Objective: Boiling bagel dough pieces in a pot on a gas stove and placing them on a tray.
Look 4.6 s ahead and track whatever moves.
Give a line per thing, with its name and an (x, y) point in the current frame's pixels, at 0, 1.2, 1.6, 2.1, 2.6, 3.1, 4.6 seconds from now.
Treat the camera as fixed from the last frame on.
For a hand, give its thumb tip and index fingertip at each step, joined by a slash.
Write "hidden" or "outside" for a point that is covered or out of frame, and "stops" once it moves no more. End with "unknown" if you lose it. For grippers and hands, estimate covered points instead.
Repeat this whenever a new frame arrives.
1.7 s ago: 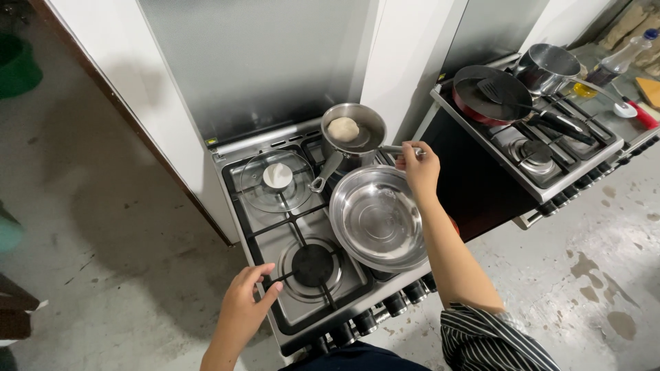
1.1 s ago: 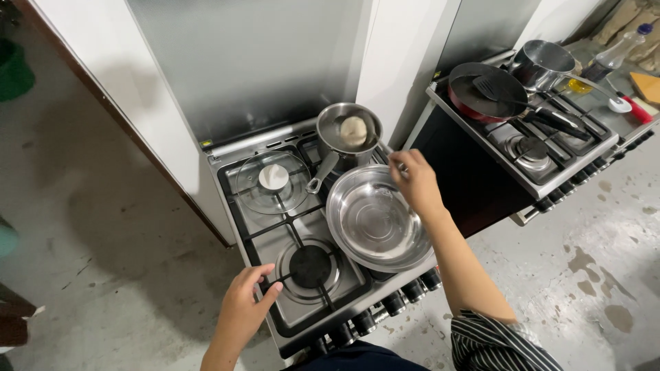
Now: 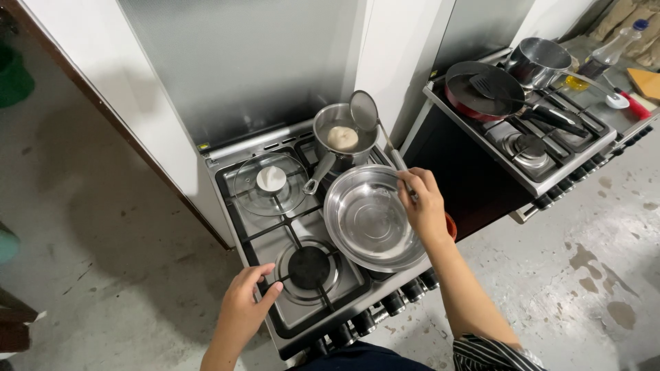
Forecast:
metal mesh skimmer: (386, 138) (387, 145) (387, 141) (379, 143) (375, 143) (373, 145) (382, 140)
bagel dough ring: (342, 137) (342, 137) (342, 137) (342, 137) (337, 133) (338, 128) (345, 112)
left hand: (280, 283)/(272, 267) (279, 284)/(271, 267) (279, 284)/(271, 269) (277, 284)/(269, 269) (274, 288)/(266, 272) (271, 289)/(264, 273) (253, 289)/(249, 270)
right hand: (399, 183)/(400, 173) (396, 187)/(399, 176) (396, 184)/(398, 174) (379, 170)/(380, 163) (394, 134)/(398, 135) (407, 140)/(401, 144) (425, 152)/(420, 148)

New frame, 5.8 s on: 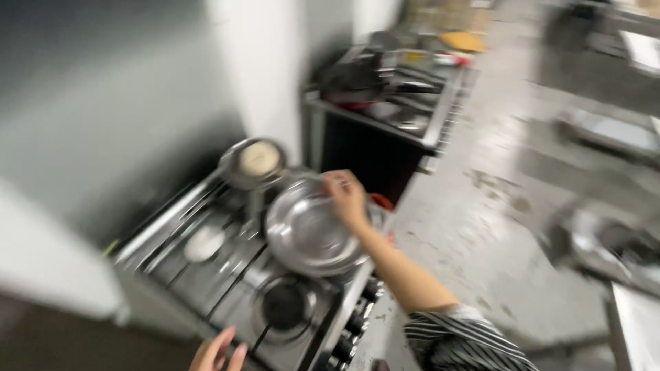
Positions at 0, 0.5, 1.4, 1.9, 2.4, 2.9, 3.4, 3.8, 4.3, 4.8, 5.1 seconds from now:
metal mesh skimmer: (300, 172) (383, 173) outside outside outside outside outside outside outside outside outside
bagel dough ring: (259, 159) (340, 135) outside outside outside outside stops
right hand: (333, 176)/(329, 177) (436, 205)/(428, 199) outside outside outside outside outside outside outside outside outside

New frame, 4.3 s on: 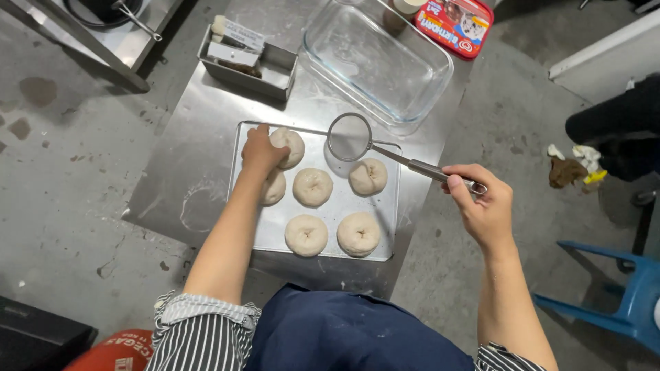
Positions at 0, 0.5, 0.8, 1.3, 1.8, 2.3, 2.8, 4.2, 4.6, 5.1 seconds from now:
metal mesh skimmer: (396, 157) (383, 157) (383, 159) (375, 160) (357, 166) (354, 167) (254, 229) outside outside hidden
bagel dough ring: (287, 147) (289, 153) (292, 156) (292, 158) (308, 155) (291, 156) (141, 283) outside outside outside
left hand: (288, 153)/(267, 129) (292, 160)/(275, 144) (297, 163)/(279, 143) (295, 166)/(281, 147) (309, 156)/(299, 141) (287, 153)/(269, 112) (115, 363)/(65, 343) outside outside outside
right hand: (449, 177)/(446, 171) (437, 170)/(432, 167) (434, 169)/(429, 166) (427, 169)/(421, 166) (415, 173)/(407, 169) (430, 177)/(419, 173) (342, 208)/(329, 205) outside outside outside

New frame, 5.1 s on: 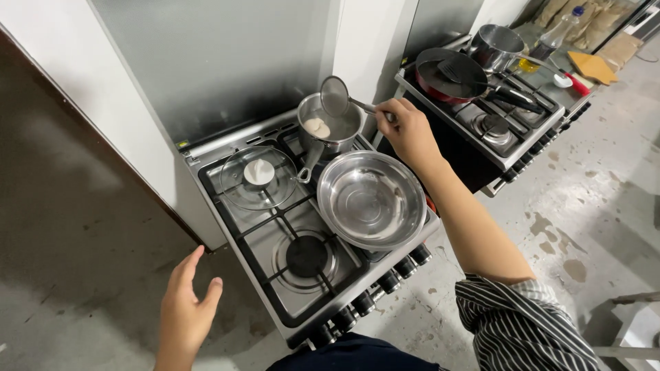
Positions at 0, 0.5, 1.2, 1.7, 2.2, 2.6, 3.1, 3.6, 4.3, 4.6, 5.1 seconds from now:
metal mesh skimmer: (361, 105) (373, 121) (387, 145) (392, 149) (389, 147) (388, 145) (386, 146) (389, 137) (367, 123) (365, 127) (366, 129)
bagel dough ring: (317, 128) (317, 128) (317, 128) (317, 128) (317, 128) (317, 128) (317, 128) (317, 128) (317, 128) (326, 126) (331, 118)
left hand: (218, 278)/(198, 248) (232, 271)/(213, 242) (289, 263)/(274, 232) (289, 275)/(269, 253) (287, 277)/(267, 255) (287, 277)/(266, 257) (287, 280)/(267, 258) (286, 280)/(265, 259) (278, 285)/(258, 264) stops
right hand: (376, 118)/(376, 111) (400, 131)/(400, 129) (420, 168)/(416, 163) (424, 172)/(422, 167) (415, 174)/(416, 166) (409, 173)/(411, 165) (408, 174)/(411, 166) (405, 161)/(410, 152) (384, 118)/(385, 114) (385, 116)/(382, 118) (399, 121)/(394, 122)

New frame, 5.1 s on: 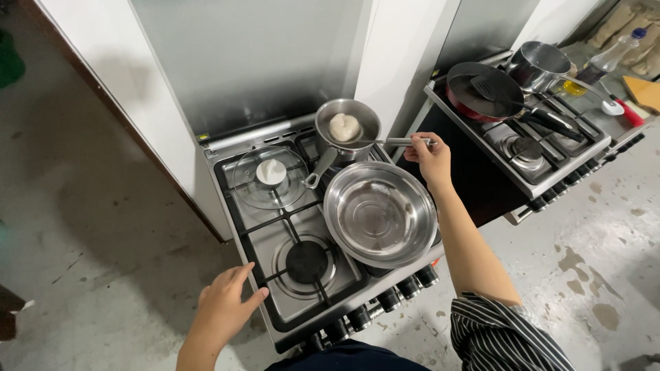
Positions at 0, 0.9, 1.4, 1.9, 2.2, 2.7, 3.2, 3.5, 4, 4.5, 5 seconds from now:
metal mesh skimmer: (381, 141) (379, 143) (385, 136) (383, 135) (385, 132) (385, 139) (388, 164) (432, 193) (515, 307) outside outside
left hand: (264, 289)/(250, 266) (264, 290)/(249, 266) (264, 291)/(248, 267) (260, 291)/(246, 263) (258, 284)/(244, 259) (250, 285)/(237, 259) (247, 284)/(237, 256) (262, 273)/(256, 246) (342, 310)/(346, 278) outside outside
right hand: (415, 137)/(411, 137) (387, 176)/(388, 164) (398, 168)/(401, 157) (393, 167)/(396, 158) (394, 171)/(396, 162) (398, 179)/(403, 173) (414, 199)/(416, 194) (491, 241)/(479, 230) outside outside outside

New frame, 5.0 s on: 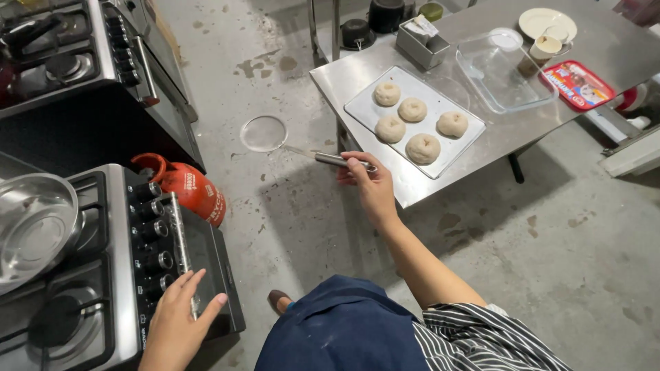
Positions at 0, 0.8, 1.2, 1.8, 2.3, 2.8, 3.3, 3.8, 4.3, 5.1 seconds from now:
metal mesh skimmer: (304, 153) (290, 171) (288, 170) (283, 172) (283, 176) (280, 177) (204, 199) outside outside outside
left hand: (221, 297)/(200, 270) (220, 294)/(197, 269) (217, 299)/(195, 272) (215, 301)/(193, 275) (217, 304)/(194, 281) (216, 309)/(194, 284) (142, 369)/(118, 347) outside outside outside
right hand: (353, 160)/(343, 156) (339, 164)/(328, 164) (336, 163)/(327, 163) (331, 164)/(321, 165) (327, 170)/(319, 169) (323, 175)/(316, 173) (249, 183)/(248, 183) (49, 182)/(52, 173) outside outside

